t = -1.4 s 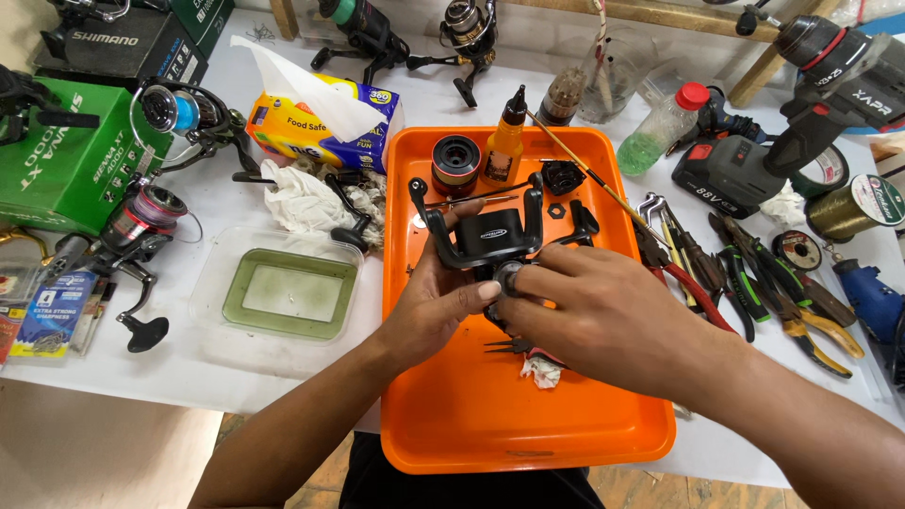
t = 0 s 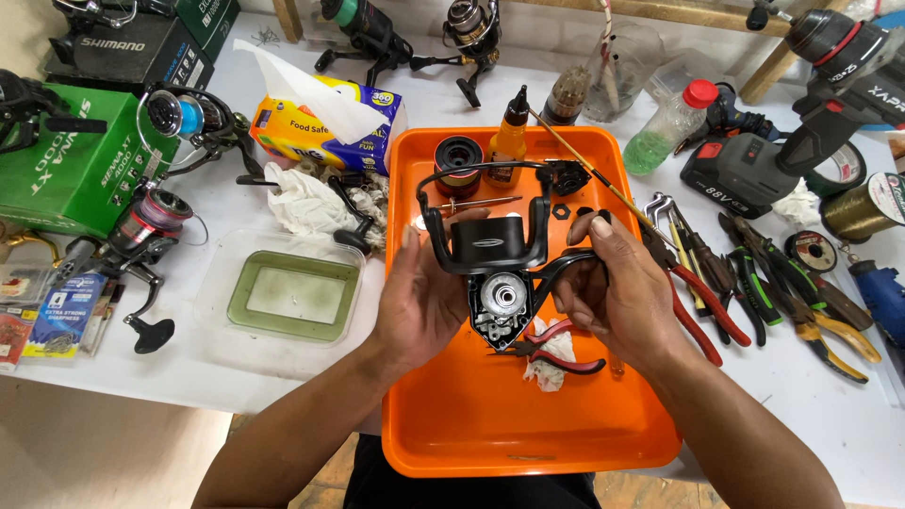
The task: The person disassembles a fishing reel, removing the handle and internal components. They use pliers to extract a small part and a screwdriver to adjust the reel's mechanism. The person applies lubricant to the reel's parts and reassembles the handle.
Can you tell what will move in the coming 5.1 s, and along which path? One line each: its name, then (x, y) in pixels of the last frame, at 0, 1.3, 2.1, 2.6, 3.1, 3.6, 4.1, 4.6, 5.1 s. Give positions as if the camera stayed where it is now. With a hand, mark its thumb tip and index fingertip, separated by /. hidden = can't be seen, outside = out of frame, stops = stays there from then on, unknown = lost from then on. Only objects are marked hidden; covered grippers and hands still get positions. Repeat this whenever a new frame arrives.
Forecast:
left hand: (415, 234)/(488, 217) (472, 267)/(487, 226) (487, 312)/(475, 215) (492, 312)/(471, 213) (491, 311)/(463, 211) (494, 304)/(474, 216) (487, 312)/(475, 218) (490, 324)/(476, 222) (492, 326)/(482, 225)
right hand: (604, 231)/(571, 240) (526, 296)/(603, 195) (509, 321)/(566, 199) (504, 324)/(566, 197) (501, 326)/(555, 198) (505, 318)/(538, 248) (505, 319)/(507, 303) (495, 320)/(509, 312) (513, 333)/(500, 322)

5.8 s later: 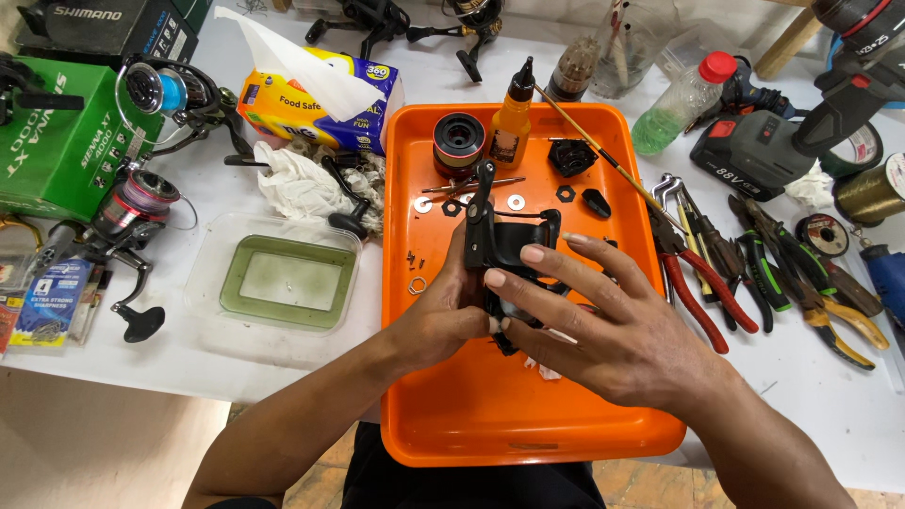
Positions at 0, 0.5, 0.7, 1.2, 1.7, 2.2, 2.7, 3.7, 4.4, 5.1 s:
left hand: (494, 331)/(511, 238) (496, 334)/(514, 231) (498, 334)/(516, 235) (496, 325)/(508, 214) (499, 311)/(477, 195) (498, 314)/(483, 199) (506, 309)/(489, 204) (496, 317)/(492, 202) (488, 322)/(488, 204) (502, 330)/(500, 211)
right hand: (520, 339)/(505, 329) (519, 347)/(509, 333) (515, 349)/(500, 336) (513, 339)/(503, 328) (514, 321)/(532, 244) (514, 321)/(535, 252) (533, 310)/(561, 233) (541, 306)/(573, 202) (523, 316)/(535, 287) (515, 335)/(520, 331)

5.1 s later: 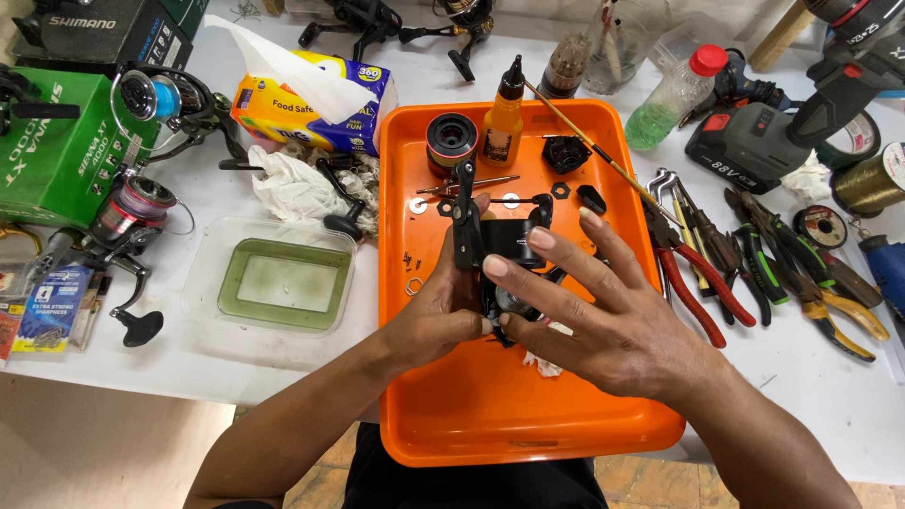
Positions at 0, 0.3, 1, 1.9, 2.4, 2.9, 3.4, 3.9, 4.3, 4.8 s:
black spinning reel body: (502, 257) (502, 257) (500, 256) (502, 259) (506, 261) (503, 257) (501, 252) (494, 248) (470, 252) (441, 235)
left hand: (494, 328)/(491, 209) (493, 326)/(493, 209) (499, 321)/(489, 207) (500, 317)/(482, 203) (502, 325)/(490, 208) (505, 314)/(485, 207) (503, 317)/(485, 198) (489, 311)/(484, 200) (473, 258)/(483, 223) (462, 257)/(444, 185)
right hand: (506, 332)/(510, 328) (511, 333)/(504, 319) (500, 331)/(513, 298) (504, 312)/(538, 287) (505, 323)/(535, 297) (541, 304)/(565, 260) (584, 244)/(602, 196) (569, 239)/(574, 209) (554, 280)/(572, 272) (512, 313)/(526, 279)

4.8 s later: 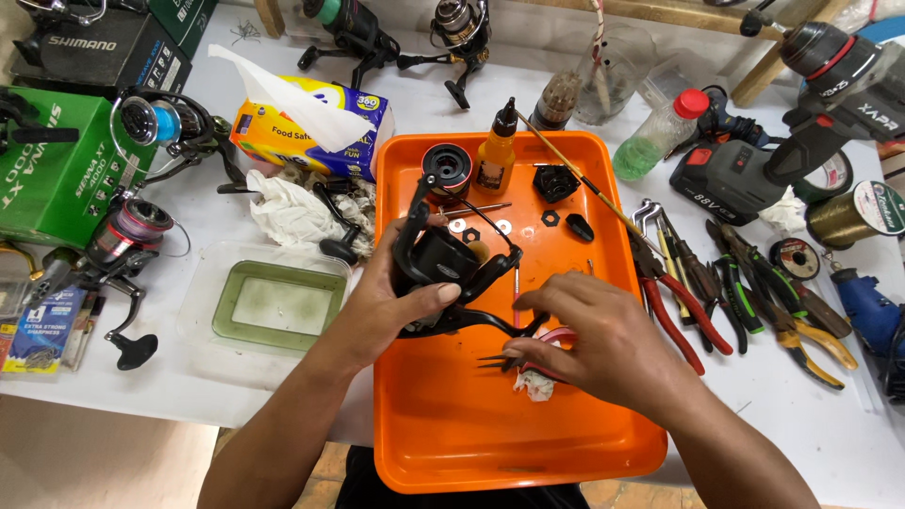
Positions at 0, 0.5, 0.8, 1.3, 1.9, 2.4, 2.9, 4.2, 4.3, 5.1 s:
black spinning reel body: (437, 274) (350, 231) (341, 220) (359, 233) (400, 309) (430, 378) (441, 373) (458, 377) (460, 377) (414, 357)
metal spool shaft with white washer: (467, 212) (467, 212) (467, 212) (447, 221) (576, 243) (550, 285) (552, 273) (540, 323) (541, 323) (518, 291)
left hand: (456, 297)/(440, 225) (350, 240)/(347, 171) (349, 240)/(341, 173) (317, 195)/(369, 183) (383, 264)/(422, 254) (433, 348)/(466, 331) (446, 346)/(489, 331) (478, 361)/(519, 336) (477, 360)/(518, 337) (412, 337)/(475, 320)
right hand: (504, 351)/(517, 318) (550, 240)/(546, 254) (490, 218)/(483, 200) (471, 221)/(471, 208) (568, 254)/(568, 259) (552, 299)/(555, 307) (554, 284)/(550, 297) (540, 331)/(536, 331) (543, 331)/(539, 330) (478, 178)/(502, 163)

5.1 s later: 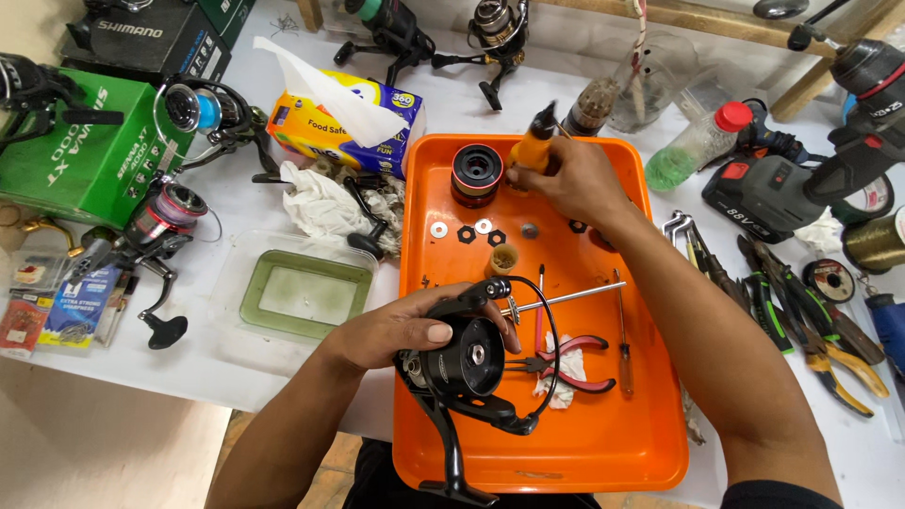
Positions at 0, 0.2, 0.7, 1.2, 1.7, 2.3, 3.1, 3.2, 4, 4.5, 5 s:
black spinning reel body: (454, 362) (457, 362) (475, 373) (474, 374) (472, 376) (471, 379) (480, 362) (482, 358) (484, 352) (483, 352) (483, 364)
metal spool shaft with white washer: (552, 301) (555, 301) (571, 319) (569, 319) (566, 319) (569, 322) (571, 295) (573, 291) (568, 294) (568, 287) (564, 301)
orange oil bottle with black nozzle: (532, 150) (595, 136) (676, 277) (665, 275) (652, 271) (686, 275) (609, 313) (605, 310) (602, 309) (708, 187) (542, 161)
left hand: (454, 342)/(513, 328) (451, 341)/(512, 327) (470, 353)/(517, 341) (469, 352)/(514, 339) (469, 353)/(513, 340) (468, 357)/(515, 345) (476, 341)/(520, 327) (479, 334)/(521, 328) (475, 328)/(522, 326) (473, 328)/(523, 330) (484, 339)/(534, 323)
right hand: (513, 185)/(537, 172) (578, 179)/(588, 166) (706, 275)/(688, 249) (700, 250)/(689, 243) (694, 238)/(674, 235) (720, 249)/(713, 238) (638, 314)/(638, 277) (627, 317)/(631, 276) (622, 286)/(624, 269) (670, 221)/(696, 215) (532, 194)/(540, 170)

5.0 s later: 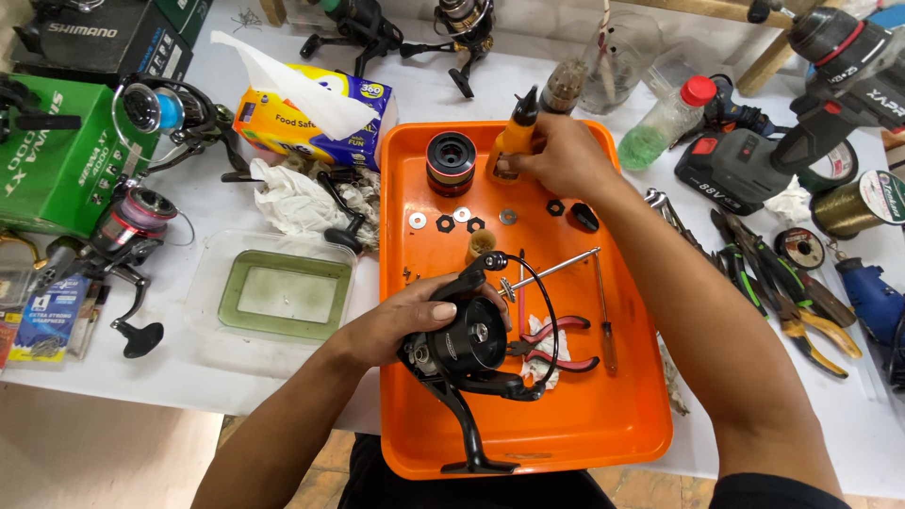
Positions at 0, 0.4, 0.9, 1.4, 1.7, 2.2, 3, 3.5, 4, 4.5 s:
black spinning reel body: (461, 344) (461, 345) (464, 371) (458, 370) (465, 333) (480, 328) (478, 325) (479, 332) (480, 328) (485, 335)
metal spool shaft with white washer: (537, 276) (536, 275) (556, 308) (566, 281) (636, 169) (572, 238) (557, 274) (570, 289) (547, 291) (543, 307)
left hand: (459, 318)/(510, 301) (459, 322)/(507, 297) (475, 355)/(523, 319) (466, 353)/(528, 329) (457, 305)/(498, 298) (473, 305)/(508, 282) (471, 304)/(505, 284) (480, 305)/(508, 297) (485, 296)/(502, 298) (496, 300)/(503, 314)
right hand: (505, 176)/(513, 151) (562, 162)/(566, 139) (525, 319)/(527, 320) (544, 293)/(545, 292) (636, 163)/(637, 155) (591, 243)/(594, 240) (559, 287)/(561, 271) (622, 291)/(611, 270) (590, 282)/(581, 280) (578, 290)/(568, 302)

